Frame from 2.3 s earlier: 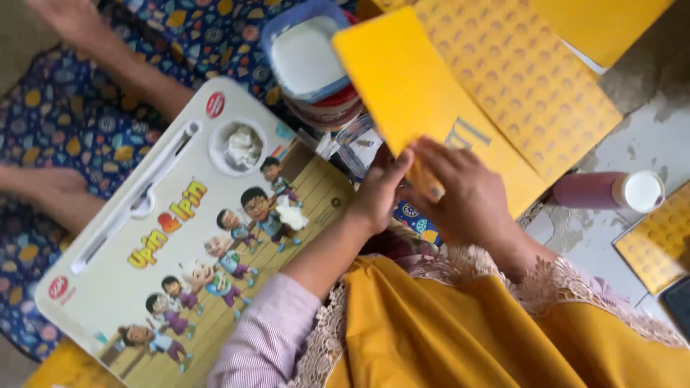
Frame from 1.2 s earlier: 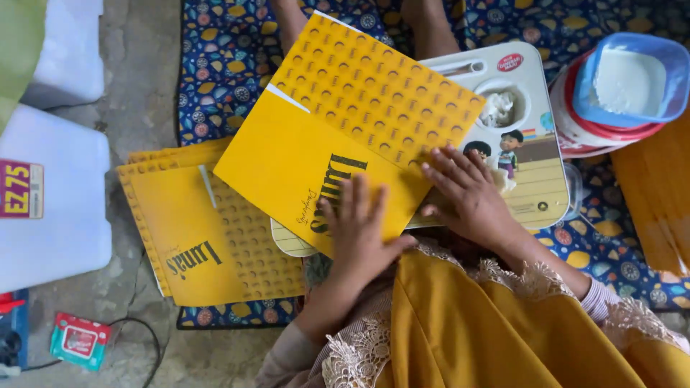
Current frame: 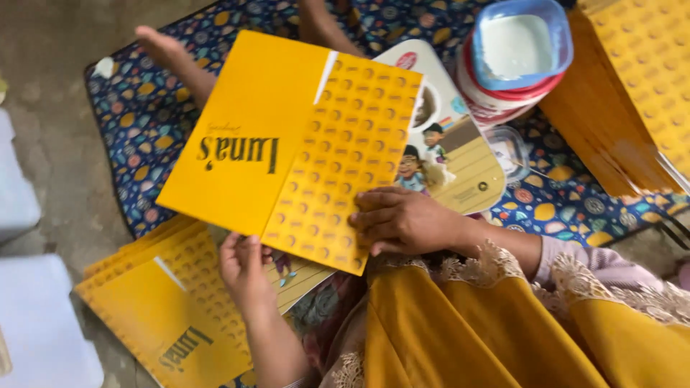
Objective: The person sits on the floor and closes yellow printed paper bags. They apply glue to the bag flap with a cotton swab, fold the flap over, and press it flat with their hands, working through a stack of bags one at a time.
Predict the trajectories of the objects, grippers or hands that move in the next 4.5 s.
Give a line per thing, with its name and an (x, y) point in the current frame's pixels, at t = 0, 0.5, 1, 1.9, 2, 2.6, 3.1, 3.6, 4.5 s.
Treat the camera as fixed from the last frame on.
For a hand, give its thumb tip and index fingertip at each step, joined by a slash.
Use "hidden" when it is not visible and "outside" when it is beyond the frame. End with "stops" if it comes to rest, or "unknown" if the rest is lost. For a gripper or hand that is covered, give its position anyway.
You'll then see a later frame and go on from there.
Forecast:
yellow Luna's paper bag: (293, 149) (288, 143) (284, 153) (281, 163) (283, 166) (280, 166) (278, 168) (282, 162) (290, 158)
cotton swab: (539, 175) (528, 168) (522, 165) (524, 78) (512, 83) (502, 81) (499, 78) (515, 58) (510, 68)
left hand: (254, 237)/(240, 230) (237, 239)/(208, 227) (217, 252)/(200, 235) (221, 262)/(189, 246) (223, 265)/(191, 248) (221, 268)/(189, 248) (201, 260)/(176, 236) (189, 258)/(183, 229) (255, 258)/(244, 237)
right hand: (371, 256)/(367, 236) (512, 139)/(519, 142) (531, 171)/(532, 171) (547, 78)/(549, 74) (537, 78)/(537, 78) (535, 78)/(527, 77) (528, 72)/(522, 74) (545, 56)/(546, 51) (544, 65)/(542, 58)

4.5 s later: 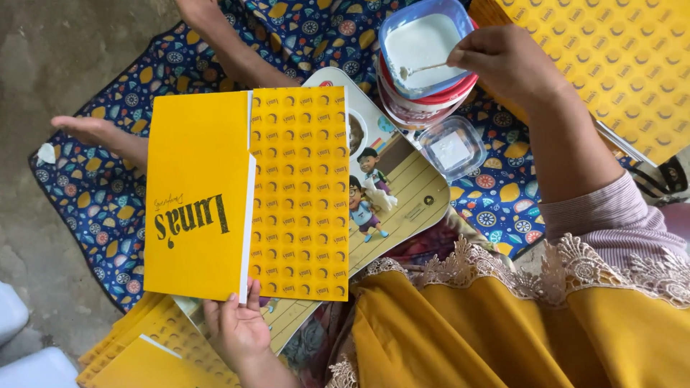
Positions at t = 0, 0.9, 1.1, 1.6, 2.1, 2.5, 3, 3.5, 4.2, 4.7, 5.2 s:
yellow Luna's paper bag: (248, 194) (248, 188) (246, 187) (230, 245) (211, 284) (215, 281) (221, 275) (229, 259) (232, 249) (236, 244) (238, 240)
cotton swab: (427, 68) (426, 73) (415, 99) (315, 262) (296, 289) (294, 272) (297, 286) (288, 228) (286, 207) (282, 183) (283, 188)
left hand: (234, 299)/(219, 281) (235, 290)/(216, 271) (243, 289)/(221, 273) (248, 309)/(227, 295) (258, 327)/(236, 317) (262, 327)/(240, 313) (267, 324)/(243, 313) (276, 323)/(247, 311) (270, 333)/(242, 327) (273, 337)/(250, 329) (273, 334)/(251, 328)
right hand: (455, 60)/(453, 53) (451, 67)/(446, 65) (434, 90)/(430, 103) (329, 258)/(326, 253) (307, 282)/(307, 277) (307, 264)/(308, 266) (307, 274)/(309, 275) (304, 219)/(304, 219) (306, 196)/(303, 196) (300, 175)/(299, 175) (305, 180)/(302, 181)

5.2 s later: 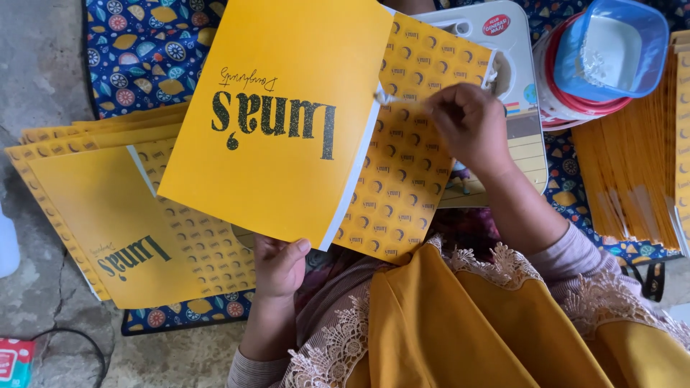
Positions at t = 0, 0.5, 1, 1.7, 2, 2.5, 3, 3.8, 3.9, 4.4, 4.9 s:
yellow Luna's paper bag: (329, 122) (330, 123) (330, 124) (322, 129) (319, 128) (316, 129) (317, 129) (311, 139) (308, 138) (305, 139) (302, 140)
cotton swab: (403, 99) (410, 85) (397, 132) (394, 122) (373, 170) (388, 127) (390, 121) (368, 185) (370, 176) (352, 224) (347, 237)
left hand: (304, 244)/(290, 226) (304, 246)/(292, 230) (304, 246)/(288, 222) (301, 249)/(288, 236) (299, 249)/(285, 239) (297, 248)/(280, 245) (297, 248)/(282, 248) (296, 248)/(274, 265) (295, 246)/(274, 239) (296, 242)/(276, 220) (296, 245)/(279, 225)
right hand: (435, 108)/(430, 108) (439, 93)/(438, 89) (429, 133)/(424, 132) (425, 126)/(422, 123) (409, 163)/(412, 174) (419, 123)/(422, 128) (422, 125)/(420, 124) (403, 182)/(395, 185) (400, 176)/(398, 176) (390, 211)/(382, 219) (380, 222)/(372, 225)

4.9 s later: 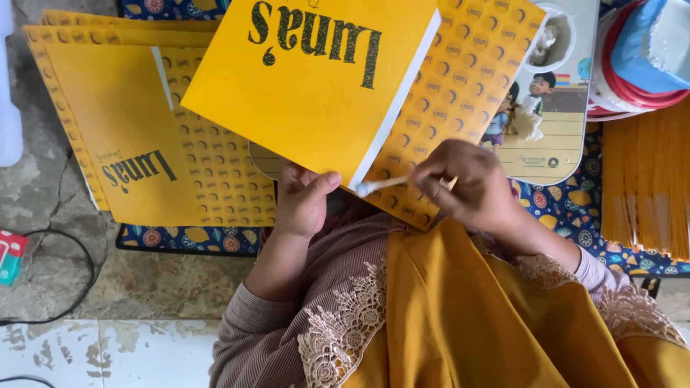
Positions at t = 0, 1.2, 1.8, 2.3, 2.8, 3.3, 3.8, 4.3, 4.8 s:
cotton swab: (387, 183) (381, 185) (389, 179) (379, 178) (378, 186) (375, 193) (373, 195) (378, 188) (402, 139)
left hand: (333, 180)/(323, 153) (339, 177)/(312, 135) (341, 159)/(311, 128) (347, 157)/(316, 139) (350, 157)/(318, 138) (350, 155)/(315, 129) (344, 155)/(312, 128) (344, 157)/(312, 126) (345, 165)/(316, 129)
right hand: (426, 174)/(418, 175) (420, 178)/(409, 178) (429, 171)/(422, 180) (413, 175)/(411, 181) (414, 180)/(408, 183) (405, 185)/(401, 187) (403, 188)/(399, 188) (412, 180)/(405, 182) (437, 140)/(433, 145)

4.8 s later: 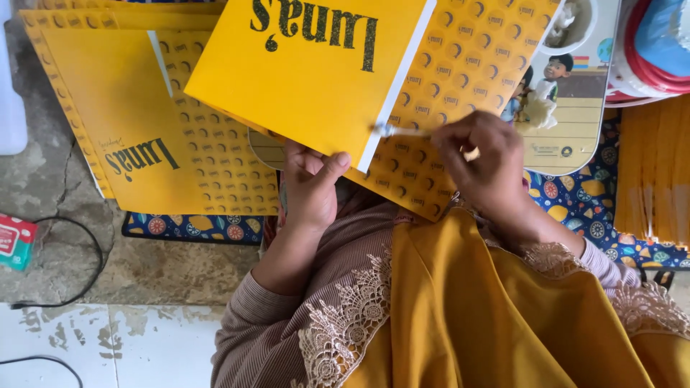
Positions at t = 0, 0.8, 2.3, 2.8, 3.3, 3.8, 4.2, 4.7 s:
yellow Luna's paper bag: (375, 56) (387, 61) (396, 46) (420, 37) (440, 41) (427, 45) (419, 60) (372, 63)
cotton swab: (406, 131) (420, 108) outside (651, 124) hidden hidden hidden hidden
left hand: (348, 159)/(319, 124) (342, 169)/(320, 138) (346, 165)/(335, 146) (346, 158)/(350, 135) (362, 160)/(362, 138) (322, 146)/(322, 108) (284, 148)/(275, 116) (313, 136)/(303, 124)
right hand: (442, 132)/(439, 137) (462, 109)/(458, 115) (552, 11)/(555, 10) (665, 148)/(662, 146) (586, 177)/(587, 177) (652, 137)/(670, 133) (421, 138)/(423, 121) (358, 156)/(370, 130)

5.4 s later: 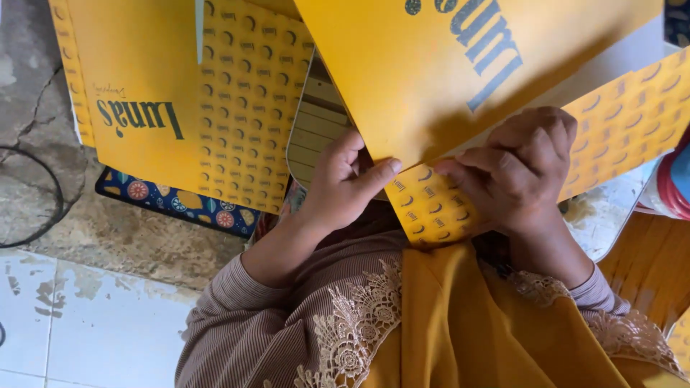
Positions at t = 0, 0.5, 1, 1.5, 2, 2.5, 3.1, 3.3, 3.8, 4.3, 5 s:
yellow Luna's paper bag: (496, 81) (500, 77) (515, 93) (514, 90) (511, 82) (509, 85) (518, 83) stops
left hand: (395, 169)/(395, 146) (387, 159)/(326, 87) (400, 137)/(399, 69) (397, 139)/(395, 65) (412, 146)/(403, 65) (415, 137)/(402, 63) (413, 134)/(396, 64) (413, 136)/(395, 66) (412, 135)/(393, 68) stops
right hand: (430, 157)/(466, 154) (433, 155)/(467, 145) (434, 104)/(459, 104) (461, 139)/(475, 114) (459, 141)/(473, 115) (465, 141)/(475, 117) stops

